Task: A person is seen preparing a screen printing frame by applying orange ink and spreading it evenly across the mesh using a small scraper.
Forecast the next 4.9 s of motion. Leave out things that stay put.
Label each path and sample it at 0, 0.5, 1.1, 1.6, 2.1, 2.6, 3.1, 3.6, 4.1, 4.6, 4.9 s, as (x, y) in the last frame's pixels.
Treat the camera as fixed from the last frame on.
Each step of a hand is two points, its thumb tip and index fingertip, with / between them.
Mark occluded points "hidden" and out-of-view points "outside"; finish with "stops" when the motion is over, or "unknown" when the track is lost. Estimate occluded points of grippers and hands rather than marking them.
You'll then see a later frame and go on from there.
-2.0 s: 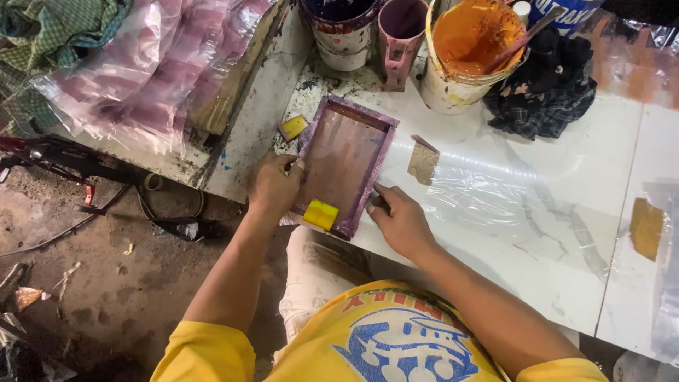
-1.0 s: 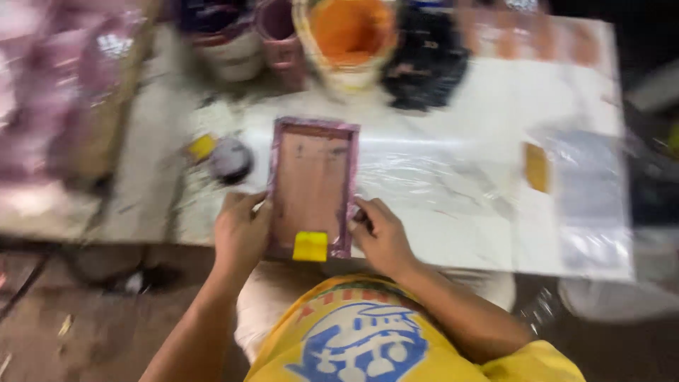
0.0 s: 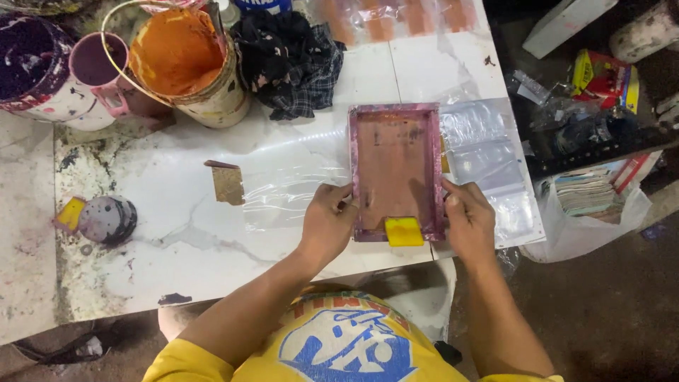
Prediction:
purple screen printing frame: (396, 173) (376, 175) (413, 168) (422, 166) (415, 168) (417, 167) (411, 168) stops
yellow scraper: (403, 231) (383, 235) (424, 227) (435, 224) (428, 225) (431, 225) (424, 225) stops
left hand: (355, 203)/(355, 188) (335, 206)/(332, 191) (372, 206)/(370, 188) (383, 201)/(378, 184) (377, 204)/(371, 188) (379, 203)/(374, 187) (374, 205)/(368, 189) stops
right hand: (456, 193)/(444, 182) (434, 197)/(422, 182) (479, 183)/(459, 176) (491, 179)/(471, 174) (479, 182)/(462, 175) (484, 180)/(465, 173) (475, 183)/(457, 176) stops

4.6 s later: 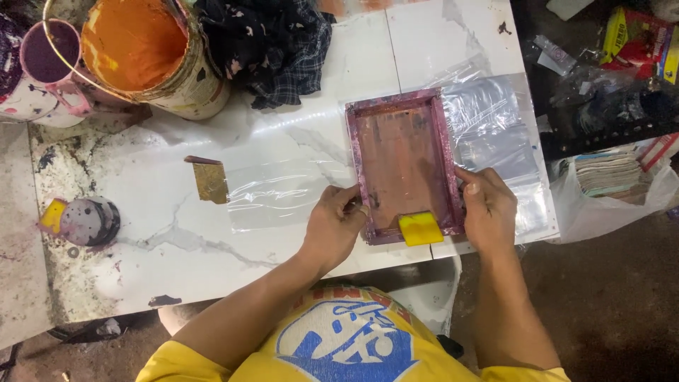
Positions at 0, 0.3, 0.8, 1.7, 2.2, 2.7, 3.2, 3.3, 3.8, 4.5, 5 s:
left hand: (363, 211)/(358, 192) (363, 210)/(358, 192) (362, 211)/(357, 192) (362, 210)/(357, 192) (363, 210)/(357, 193) (377, 204)/(345, 161) (370, 196)/(352, 168) (370, 196)/(351, 167) (374, 195)/(352, 169) (366, 202)/(354, 169) (363, 203)/(347, 174)
right hand: (476, 178)/(457, 170) (475, 179)/(457, 170) (473, 178)/(456, 169) (471, 178)/(454, 171) (465, 178)/(452, 171) (470, 158)/(493, 136) (506, 119)/(511, 121) (520, 113)/(521, 117) (497, 145)/(508, 139) (447, 175)/(451, 168) (451, 173)/(455, 167)

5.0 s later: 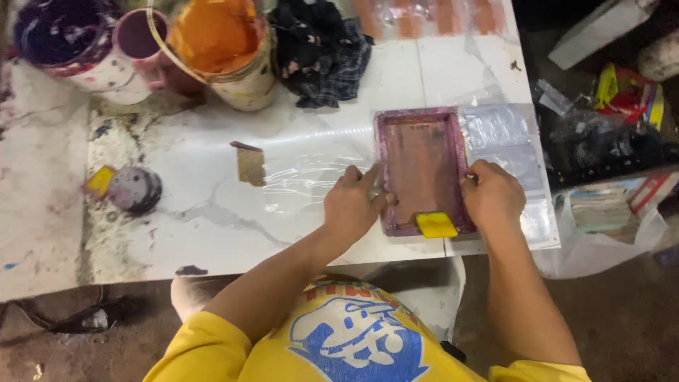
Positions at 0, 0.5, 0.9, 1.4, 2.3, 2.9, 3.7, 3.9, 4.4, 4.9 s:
purple screen printing frame: (423, 172) (407, 185) stops
white bucket of orange ink: (225, 50) (225, 50) (225, 50) (225, 50) (225, 50) (225, 50) (225, 50) (225, 50) (225, 50) (246, 54)
pink-stained stirring stick: (260, 18) (260, 18) (260, 18) (260, 18) (260, 18) (244, 49) (251, 47) (242, 38) (256, 47) (277, 53)
left hand: (389, 195)/(377, 169) (285, 220)/(270, 191) (289, 217)/(275, 191) (287, 220)/(267, 187) (280, 214)/(263, 183) (278, 213)/(259, 184) (276, 214)/(258, 186) (276, 215)/(259, 186) (267, 194)/(236, 165) (218, 107)/(210, 88)
right hand: (465, 180)/(469, 176) (369, 248)/(366, 240) (321, 240)/(319, 234) (322, 237)/(320, 226) (276, 54)/(281, 6) (229, 29)/(236, 38) (251, 36)/(249, 35) (244, 27)/(240, 27) (245, 45)/(252, 49) (284, 97)/(287, 79)

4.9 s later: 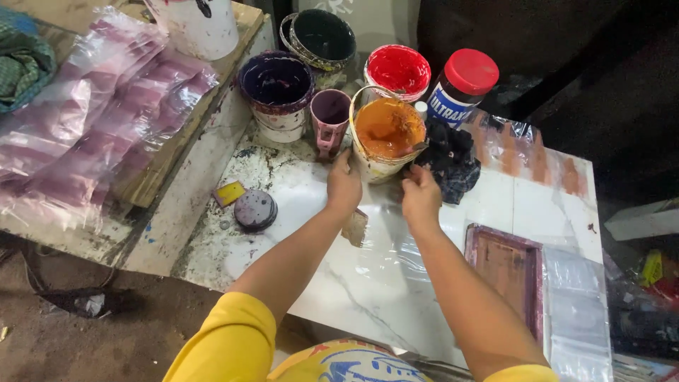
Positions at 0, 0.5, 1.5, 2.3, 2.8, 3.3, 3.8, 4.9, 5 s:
white bucket of orange ink: (386, 138) (392, 152) (377, 230) (401, 271) (413, 268) (407, 259) (401, 253) (408, 267) (409, 269)
pink-stained stirring stick: (415, 147) (425, 167) (405, 280) (411, 316) (401, 324) (390, 308) (416, 323) (447, 314) (455, 307)
left hand: (353, 168)/(349, 151) (346, 167)/(353, 156) (361, 208)/(363, 194) (362, 220)/(382, 215) (359, 225)/(391, 230) (350, 215)/(385, 217) (350, 220)/(378, 216) (363, 230)/(380, 220) (366, 230)/(383, 221)
right hand: (407, 180)/(412, 168) (394, 196)/(400, 180) (396, 286)/(413, 263) (407, 313)/(438, 289) (414, 312)/(413, 296) (409, 303)/(438, 271) (394, 359)/(411, 362) (464, 358)/(464, 344) (464, 335)/(461, 323)

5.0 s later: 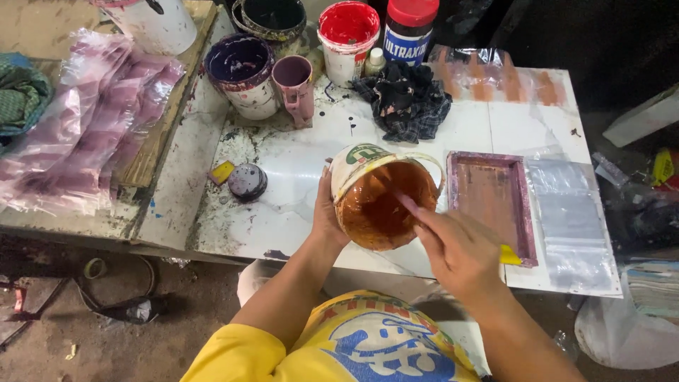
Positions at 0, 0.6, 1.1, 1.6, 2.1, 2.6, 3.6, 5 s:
white bucket of orange ink: (384, 197) (379, 197) (386, 203) (389, 201) (384, 201) (385, 202) (390, 199) (434, 211)
pink-stained stirring stick: (407, 203) (407, 219) (421, 208) (387, 234) (412, 204) (386, 230) (390, 224) (472, 233)
left hand: (331, 165)/(353, 161) (324, 167)/(345, 163) (341, 168)/(340, 165) (342, 170)/(347, 164) (338, 168)/(346, 164) (336, 168)/(344, 164) (344, 168)/(351, 162) (387, 167)/(410, 168)
right hand: (416, 222)/(413, 213) (409, 231)/(410, 226) (425, 220)/(423, 217) (395, 242)/(388, 245) (419, 224)/(418, 220) (396, 240)/(385, 238) (400, 233)/(397, 231) (472, 244)/(474, 243)

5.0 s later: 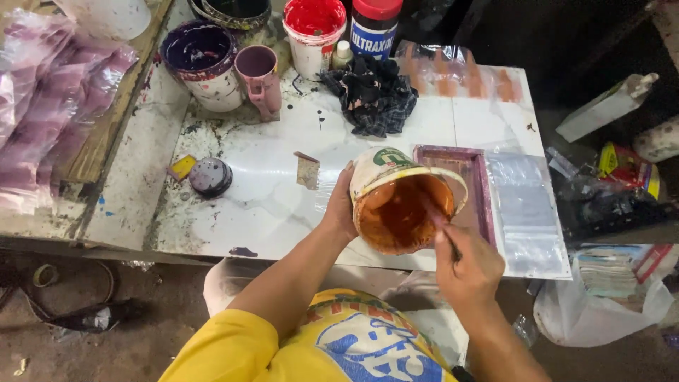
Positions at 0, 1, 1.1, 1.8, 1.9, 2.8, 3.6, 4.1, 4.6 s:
white bucket of orange ink: (403, 201) (401, 199) (404, 198) (394, 193) (393, 195) stops
pink-stained stirring stick: (438, 221) (414, 233) (403, 229) (403, 216) (428, 203) (389, 233) (411, 215) (409, 226) (401, 219)
left hand: (356, 157)/(380, 159) (358, 158)/(362, 153) (361, 157)/(364, 153) (345, 154)/(363, 154) (345, 154)/(362, 154) (346, 161)/(361, 161) (342, 160)/(346, 156) (344, 158)/(352, 156) (340, 157)/(354, 157)
right hand: (439, 231)/(440, 230) (417, 238)/(418, 239) (403, 235)/(400, 234) (413, 228)/(410, 225) (428, 221)/(429, 215) (393, 249)/(392, 239) (421, 228)/(418, 223) (407, 240)/(406, 237) (409, 232)/(406, 227)

